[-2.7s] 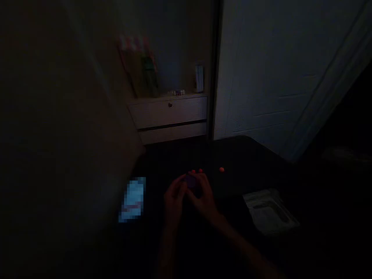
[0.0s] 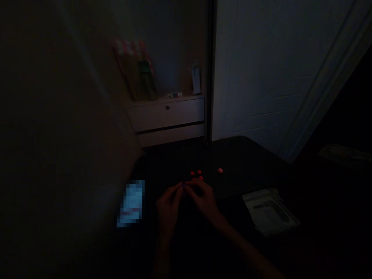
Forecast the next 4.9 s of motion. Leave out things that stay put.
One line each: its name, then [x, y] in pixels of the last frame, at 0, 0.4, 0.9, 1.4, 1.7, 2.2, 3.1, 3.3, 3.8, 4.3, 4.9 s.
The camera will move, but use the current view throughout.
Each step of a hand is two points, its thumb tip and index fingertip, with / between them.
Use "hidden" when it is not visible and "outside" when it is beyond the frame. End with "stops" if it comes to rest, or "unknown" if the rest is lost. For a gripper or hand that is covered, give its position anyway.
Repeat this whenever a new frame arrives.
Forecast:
left hand: [181, 189]/[182, 184] [182, 189]/[183, 186] [182, 187]/[182, 183] [182, 187]/[181, 183] [185, 192]/[185, 189] [186, 193]/[186, 191] [185, 194]/[186, 192] [185, 195]/[186, 192] [186, 194]/[188, 190] [189, 195]/[189, 191] [190, 195]/[192, 192]
right hand: [186, 186]/[184, 186] [186, 186]/[184, 187] [185, 186]/[184, 185] [186, 187]/[183, 183] [189, 191]/[186, 188] [191, 189]/[188, 186] [191, 194]/[185, 189] [192, 194]/[187, 186] [197, 194]/[192, 196] [201, 191]/[193, 196] [202, 191]/[194, 198]

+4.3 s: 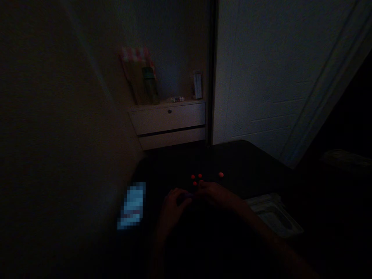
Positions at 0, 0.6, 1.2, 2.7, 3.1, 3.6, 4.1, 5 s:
left hand: [190, 199]/[190, 195] [191, 199]/[192, 196] [192, 199]/[193, 196] [193, 201]/[193, 199] [190, 204]/[190, 198] [192, 204]/[191, 200] stops

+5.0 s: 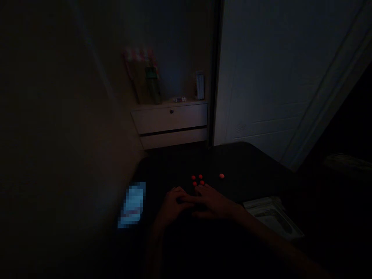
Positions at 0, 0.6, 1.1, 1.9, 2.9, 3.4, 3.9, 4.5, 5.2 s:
left hand: [193, 203]/[191, 203] [193, 203]/[192, 203] [193, 201]/[191, 199] [189, 199]/[187, 191] [187, 194]/[187, 193] [180, 188]/[184, 188] [195, 182]/[185, 174] [200, 184]/[186, 175] [202, 184]/[187, 173]
right hand: [193, 216]/[182, 197] [193, 215]/[182, 198] [193, 213]/[183, 195] [190, 198]/[189, 193] [190, 196]/[187, 190] [188, 206]/[187, 193] [200, 183]/[197, 178] [202, 182]/[202, 174] [204, 181]/[207, 170]

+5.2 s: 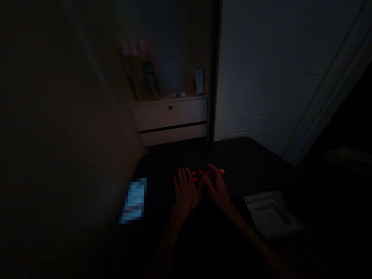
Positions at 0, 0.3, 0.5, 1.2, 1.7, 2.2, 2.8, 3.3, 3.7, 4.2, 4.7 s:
left hand: [202, 180]/[187, 170] [200, 180]/[188, 169] [195, 177]/[190, 169] [186, 188]/[188, 184] [186, 190]/[186, 183] [186, 188]/[185, 182] [188, 186]/[188, 184] [189, 189]/[189, 185] [190, 189]/[190, 187] [189, 188]/[188, 186] [192, 190]/[190, 187]
right hand: [204, 177]/[207, 166] [205, 176]/[208, 166] [205, 176]/[204, 169] [192, 191]/[189, 185] [191, 194]/[183, 186] [190, 193]/[183, 187] [190, 194]/[187, 181] [191, 195]/[186, 182] stops

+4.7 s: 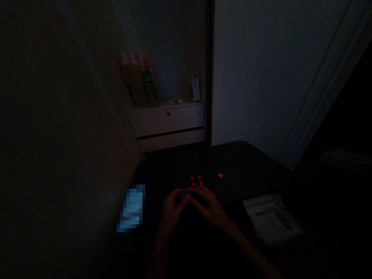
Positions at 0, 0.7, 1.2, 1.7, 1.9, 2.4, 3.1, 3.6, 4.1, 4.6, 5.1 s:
purple clay piece: [184, 193] [187, 191] [189, 191] [195, 190] [196, 190] [196, 189] [191, 192] stops
left hand: [190, 195]/[188, 192] [189, 193]/[188, 188] [191, 195]/[187, 184] [195, 199]/[193, 181] [196, 199]/[194, 181] [192, 196]/[194, 186] [192, 196]/[191, 193] stops
right hand: [190, 199]/[186, 190] [191, 198]/[186, 189] [192, 194]/[190, 186] [194, 188]/[191, 187] [195, 188]/[192, 188] [194, 190]/[195, 187] [193, 193]/[188, 188] [193, 194]/[188, 191] [193, 193]/[191, 188] [193, 196]/[189, 186] [189, 201]/[186, 189]

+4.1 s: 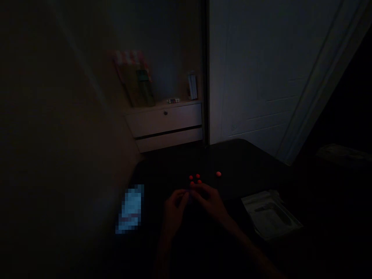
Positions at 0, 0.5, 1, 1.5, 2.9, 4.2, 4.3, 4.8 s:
purple clay piece: [189, 195] [188, 191] [188, 193] [186, 195] [184, 194] [186, 198] [186, 197] [183, 198]
left hand: [188, 193]/[188, 192] [188, 192]/[187, 190] [187, 191]/[188, 192] [185, 191]/[186, 191] [186, 191]/[185, 189] [184, 190]/[185, 194] [184, 190]/[184, 191] [176, 186]/[178, 182]
right hand: [192, 192]/[189, 187] [191, 195]/[187, 185] [188, 200]/[184, 188] [186, 206]/[182, 188] [182, 212]/[180, 186] [184, 207]/[181, 189] [186, 205]/[183, 188] [188, 199]/[185, 195]

